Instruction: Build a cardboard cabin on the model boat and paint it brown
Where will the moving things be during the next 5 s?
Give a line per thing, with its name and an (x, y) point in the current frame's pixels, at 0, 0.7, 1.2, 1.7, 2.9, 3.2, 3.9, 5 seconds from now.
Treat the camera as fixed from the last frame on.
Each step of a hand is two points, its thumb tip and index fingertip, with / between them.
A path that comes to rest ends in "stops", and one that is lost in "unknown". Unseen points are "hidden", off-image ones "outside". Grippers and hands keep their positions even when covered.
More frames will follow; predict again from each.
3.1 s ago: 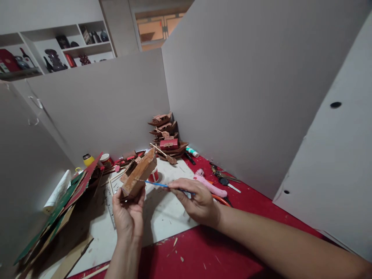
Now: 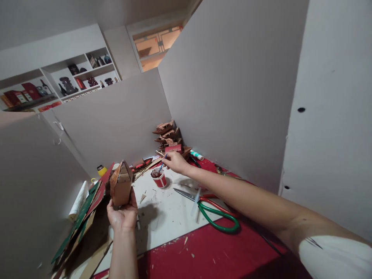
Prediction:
brown cardboard model boat: (121, 185) (138, 183) (140, 184) (141, 185) (140, 184) (139, 183) (137, 183) (138, 188)
blue paintbrush: (163, 163) (179, 161) (178, 166) (180, 160) (184, 156) (181, 160) stops
left hand: (115, 198)/(116, 189) (132, 195)/(135, 188) (134, 195)/(139, 188) (136, 194)/(140, 188) (136, 193)/(142, 187) (136, 194)/(143, 187) (135, 193)/(140, 187) (141, 192)/(149, 183)
right hand: (160, 158)/(160, 158) (188, 157)/(187, 158) (187, 159)/(186, 161) (192, 155)/(190, 157) (198, 151)/(194, 153) (194, 155)/(190, 157) (193, 159)/(189, 159) (197, 154)/(190, 157)

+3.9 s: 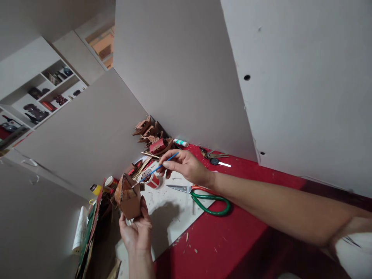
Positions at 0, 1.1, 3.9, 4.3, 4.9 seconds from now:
brown cardboard model boat: (128, 198) (130, 204) (136, 235) (139, 227) (156, 187)
blue paintbrush: (156, 170) (154, 170) (143, 235) (151, 230) (176, 189)
left hand: (128, 210)/(134, 199) (133, 207)/(140, 194) unknown
right hand: (162, 165)/(160, 164) (164, 159)/(161, 161) (170, 254)/(154, 251) (164, 242)/(153, 240) (166, 200)/(162, 192)

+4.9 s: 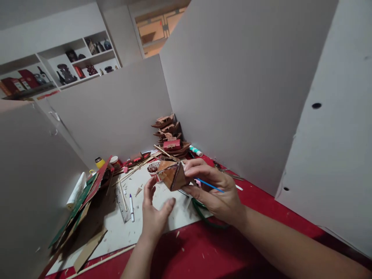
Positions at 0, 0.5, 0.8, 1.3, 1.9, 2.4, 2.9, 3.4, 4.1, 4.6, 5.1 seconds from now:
brown cardboard model boat: (172, 175) (162, 187) (155, 180) (158, 179) (115, 173) (122, 173) (124, 174) (142, 174) (154, 176) stops
blue paintbrush: (201, 181) (187, 191) (196, 160) (186, 158) (166, 155) (155, 161) (160, 161) (177, 149) (183, 150) (188, 147) (189, 149)
left hand: (169, 196)/(154, 178) (171, 200)/(156, 183) (167, 196)/(155, 183) (168, 195)/(159, 185) (131, 181)/(123, 175) (132, 181)/(126, 177) (135, 181)/(130, 177) (150, 186)/(145, 181) (163, 192)/(156, 183) stops
right hand: (185, 189)/(186, 179) (175, 198)/(172, 189) (209, 168)/(199, 163) (199, 157)/(189, 157) (170, 150)/(167, 152) (151, 163)/(152, 161) (159, 154)/(161, 156) (186, 142)/(185, 146) (195, 142)/(191, 146) (199, 140)/(193, 144) (201, 142)/(194, 147)

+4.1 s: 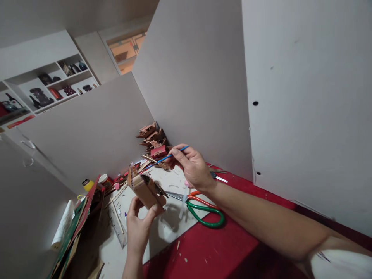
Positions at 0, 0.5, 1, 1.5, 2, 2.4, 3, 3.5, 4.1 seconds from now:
brown cardboard model boat: (145, 190) (147, 190) (147, 190) (147, 190) (119, 191) (120, 192) (122, 192) (136, 189) (147, 190)
blue paintbrush: (164, 159) (168, 156) (169, 158) (170, 155) (151, 163) (141, 172) (148, 168) (159, 158) (167, 151)
left hand: (156, 205)/(148, 196) (157, 205)/(149, 197) (156, 205)/(148, 197) (157, 205)/(148, 196) (130, 198)/(124, 194) (129, 198)/(124, 196) (131, 198)/(126, 196) (145, 202)/(138, 197) (156, 204)/(148, 197)
right hand: (173, 150)/(171, 154) (176, 148)/(173, 152) (177, 150)/(174, 154) (178, 147)/(175, 152) (152, 159)/(151, 162) (139, 175)/(139, 171) (145, 162)/(146, 162) (168, 149)/(167, 155) (178, 141)/(176, 146)

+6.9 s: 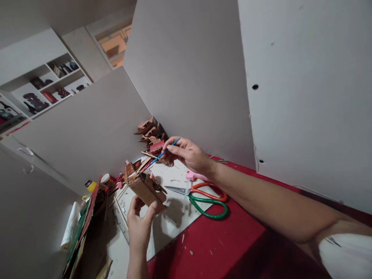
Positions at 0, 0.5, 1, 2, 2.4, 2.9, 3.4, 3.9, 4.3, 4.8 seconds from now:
brown cardboard model boat: (145, 188) (145, 188) (145, 188) (121, 193) (122, 193) (133, 190) (138, 189) stops
blue paintbrush: (159, 158) (159, 159) (159, 158) (142, 169) (148, 167) (148, 159) (147, 159) (148, 157) (153, 168) (155, 169)
left hand: (155, 201)/(148, 193) (156, 202)/(149, 194) (156, 202)/(149, 193) (129, 198)/(125, 196) (129, 198)/(125, 197) (139, 199)/(136, 196) (145, 199)/(140, 196) stops
right hand: (166, 147)/(165, 150) (165, 147)/(164, 151) (166, 148)/(164, 151) (140, 172)/(140, 169) (145, 161)/(146, 161) (155, 150)/(157, 152) (153, 151)/(156, 153) (154, 149)/(156, 151) (158, 158)/(160, 159) (161, 162)/(161, 163)

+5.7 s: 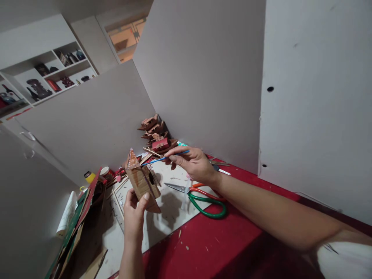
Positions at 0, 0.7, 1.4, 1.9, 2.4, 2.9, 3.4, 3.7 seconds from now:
brown cardboard model boat: (142, 182) (142, 182) (141, 181) (141, 181) (123, 183) stops
blue paintbrush: (162, 159) (165, 166) (169, 164) (171, 160) (150, 160) (147, 162) (144, 164) (148, 163)
left hand: (146, 192)/(142, 189) (144, 193)/(143, 189) (143, 192)/(143, 190) (143, 192)/(142, 190) (126, 190)/(127, 190) stops
right hand: (170, 159)/(166, 159) (171, 160)/(169, 162) (172, 157)/(171, 160) (174, 155)/(174, 159) (150, 155)/(151, 159) unknown

